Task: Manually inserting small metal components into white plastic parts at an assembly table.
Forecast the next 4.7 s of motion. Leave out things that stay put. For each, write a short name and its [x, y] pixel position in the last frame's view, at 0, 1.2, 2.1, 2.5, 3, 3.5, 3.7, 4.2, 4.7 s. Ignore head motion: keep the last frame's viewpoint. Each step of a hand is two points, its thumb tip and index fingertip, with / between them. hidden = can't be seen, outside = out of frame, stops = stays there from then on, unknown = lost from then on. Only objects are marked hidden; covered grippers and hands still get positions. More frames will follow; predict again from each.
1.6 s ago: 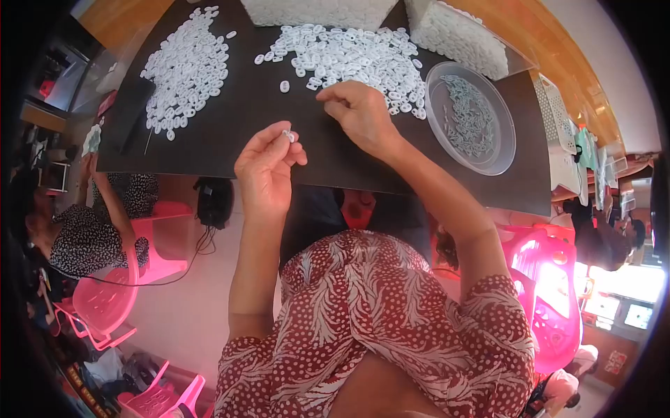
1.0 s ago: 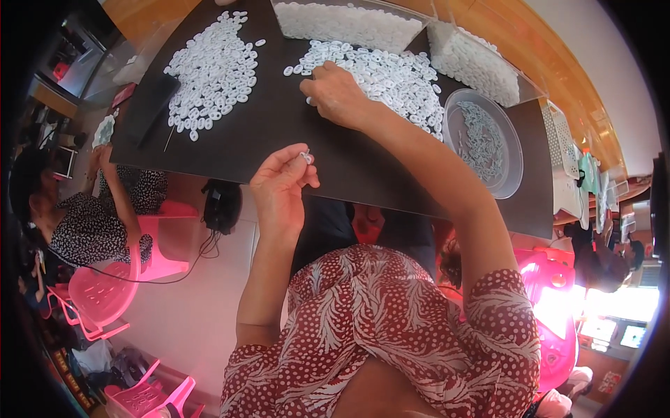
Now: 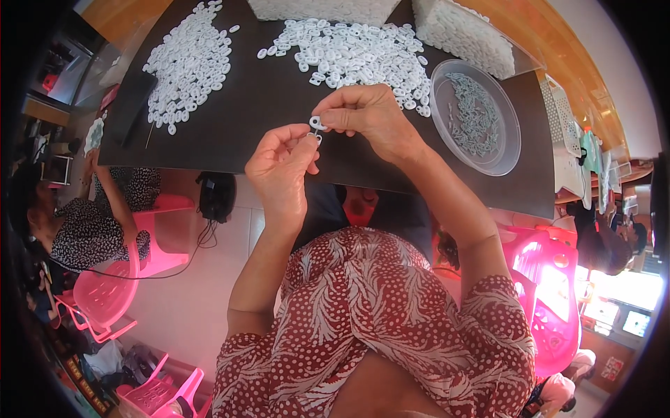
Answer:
white plastic insert: [316, 138] [317, 139] [323, 157] [322, 158] [325, 165] [328, 161] [332, 159] [335, 169] [332, 172]
white oval two-hole shell: [317, 122] [318, 130] [325, 150] [322, 150] [327, 159] [332, 155] [336, 152] [340, 159] [336, 165]
left hand: [312, 138]/[306, 128] [311, 135]/[309, 120] [313, 158]/[313, 140] [313, 155]/[315, 137] [317, 169]/[319, 150] [317, 163]/[320, 150] [322, 160]/[325, 148] [322, 167]/[328, 157] [321, 174]/[326, 159]
right hand: [324, 118]/[318, 115] [324, 145]/[323, 129] [329, 159]/[330, 140] [326, 163]/[328, 139] [324, 168]/[331, 144] [330, 160]/[336, 141] [334, 156]/[339, 140] [330, 176]/[342, 144] [324, 173]/[337, 154]

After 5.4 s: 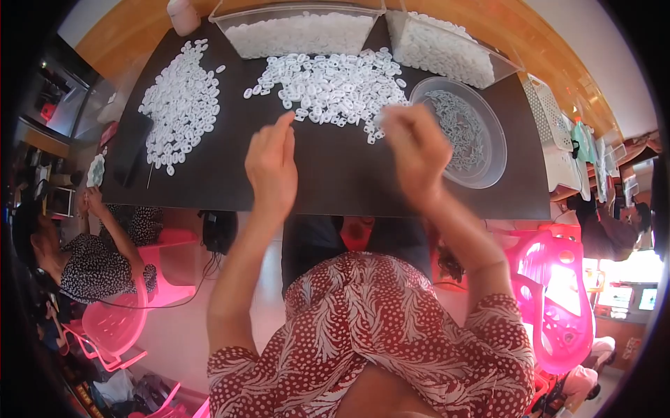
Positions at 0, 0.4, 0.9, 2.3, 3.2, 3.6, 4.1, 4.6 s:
white plastic insert: hidden hidden [300, 130] [345, 181] [343, 181] [341, 182] [328, 180] [322, 182]
small metal spring: hidden hidden hidden hidden [351, 181] [346, 181] [334, 179] [327, 182]
left hand: [289, 133]/[292, 115] [294, 128]/[308, 110] [299, 132]/[295, 127] [349, 182]/[347, 180] [344, 184]/[343, 175] [341, 184]/[341, 179] [327, 181]/[329, 173] [322, 183]/[322, 176]
right hand: [386, 123]/[387, 118] [442, 0]/outside [427, 10]/outside [434, 120]/[436, 119] [356, 183]/[356, 166] [352, 183]/[354, 173] [341, 181]/[339, 172] [332, 183]/[335, 180]

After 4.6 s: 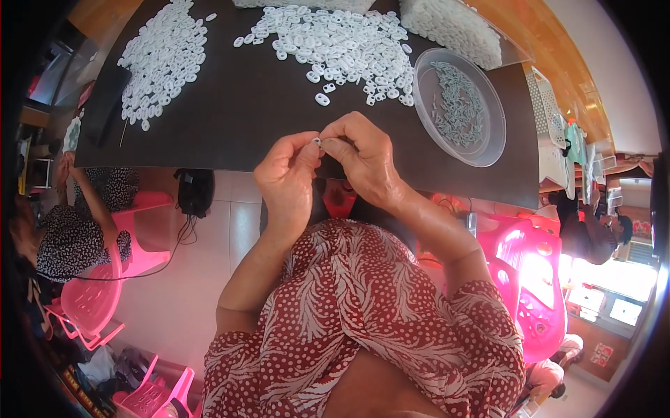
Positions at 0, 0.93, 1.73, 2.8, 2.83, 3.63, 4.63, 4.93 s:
white plastic insert: [316, 142] [300, 132] [299, 136] [304, 139] [305, 140] [307, 144] [310, 152] [307, 152]
white oval two-hole shell: [322, 99] [319, 117] [310, 125] [307, 132] [306, 133] [308, 136] [309, 143] [306, 145]
small metal spring: [321, 142] [307, 128] [304, 132] hidden hidden hidden hidden hidden
left hand: [316, 143]/[316, 136] [296, 133]/[297, 124] [298, 137]/[295, 131] [304, 140]/[302, 128] [304, 141]/[302, 127] [298, 139]/[301, 125] [299, 148]/[302, 135] [295, 151]/[298, 138]
right hand: [327, 144]/[330, 141] [328, 113]/[324, 110] [320, 126]/[316, 118] [320, 133]/[317, 125] [320, 133]/[316, 126] [316, 149]/[315, 127] [317, 151]/[317, 132] [311, 156]/[315, 136]

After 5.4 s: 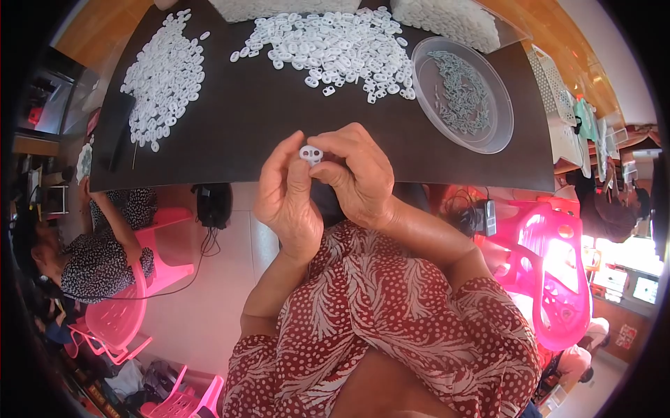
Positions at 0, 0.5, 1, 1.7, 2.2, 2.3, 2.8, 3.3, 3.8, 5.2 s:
white plastic insert: [329, 91] [329, 91] [329, 91] hidden hidden hidden hidden [329, 138] [344, 130] [333, 138]
left hand: [295, 161]/[297, 144] [302, 176]/[306, 157] [303, 175]/[306, 158] [323, 100]/[324, 92] [328, 106]/[324, 100] [328, 107]/[323, 101] [322, 122]/[322, 116] [330, 134]/[330, 128] [345, 128]/[349, 118] [330, 137]/[334, 131]
right hand: [310, 169]/[317, 140] [310, 175]/[317, 147] [310, 175]/[316, 150] outside outside outside [443, 88]/[440, 81] [432, 83]/[436, 85] [445, 85]/[448, 82] [354, 139]/[353, 126]

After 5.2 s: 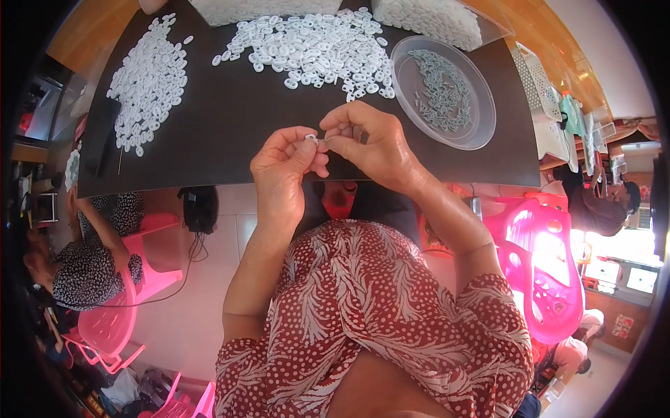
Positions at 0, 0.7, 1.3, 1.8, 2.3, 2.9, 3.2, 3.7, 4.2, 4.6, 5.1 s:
white plastic insert: [312, 139] [311, 142] [310, 145] [304, 141] [300, 142] [277, 134] [277, 134] [276, 134] [288, 132] [294, 134] [292, 136]
small metal spring: [322, 140] [319, 143] [316, 145] [310, 142] [298, 137] [286, 132] [285, 132] [284, 131] [297, 128] stops
white oval two-hole shell: hidden hidden hidden hidden hidden hidden [288, 81] [287, 87] [306, 114] [306, 120] [302, 125]
left hand: [309, 138]/[313, 132] [311, 142]/[314, 138] [309, 145]/[311, 144] [301, 142]/[304, 136] [300, 145]/[302, 138] [275, 137]/[276, 127] unknown
right hand: [332, 139]/[331, 126] [327, 146]/[325, 131] [320, 147]/[318, 134] [318, 145]/[316, 135] [311, 143]/[315, 141] [305, 76]/[304, 71] [302, 78]/[300, 77] [296, 86]/[290, 81] [313, 112]/[308, 106] [314, 119]/[309, 110] [311, 124]/[306, 115]

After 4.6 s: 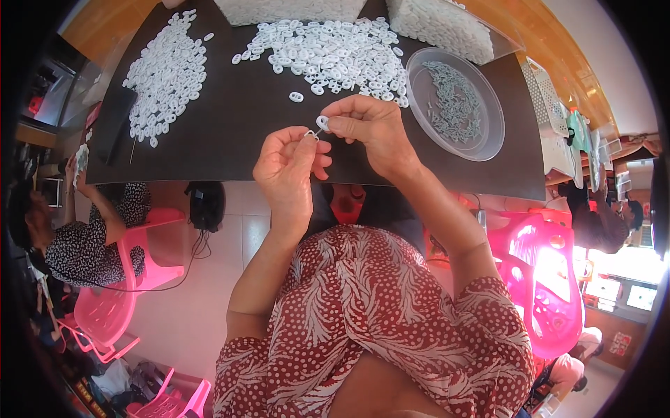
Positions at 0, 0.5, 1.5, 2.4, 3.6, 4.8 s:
white plastic insert: [311, 136] [309, 138] [310, 143] [318, 149] [311, 155] [313, 172]
white oval two-hole shell: [323, 123] [318, 128] [313, 136] [318, 141] [311, 149] [314, 166]
left hand: [309, 135]/[307, 132] [306, 137]/[306, 134] [307, 142]/[307, 129] [309, 143]/[310, 130] [300, 156]/[301, 141] [304, 174]/[304, 157]
right hand: [331, 123]/[326, 114] [328, 128]/[323, 119] [325, 153]/[320, 133] [325, 155]/[323, 136] [316, 162]/[317, 141] [307, 173]/[319, 157]

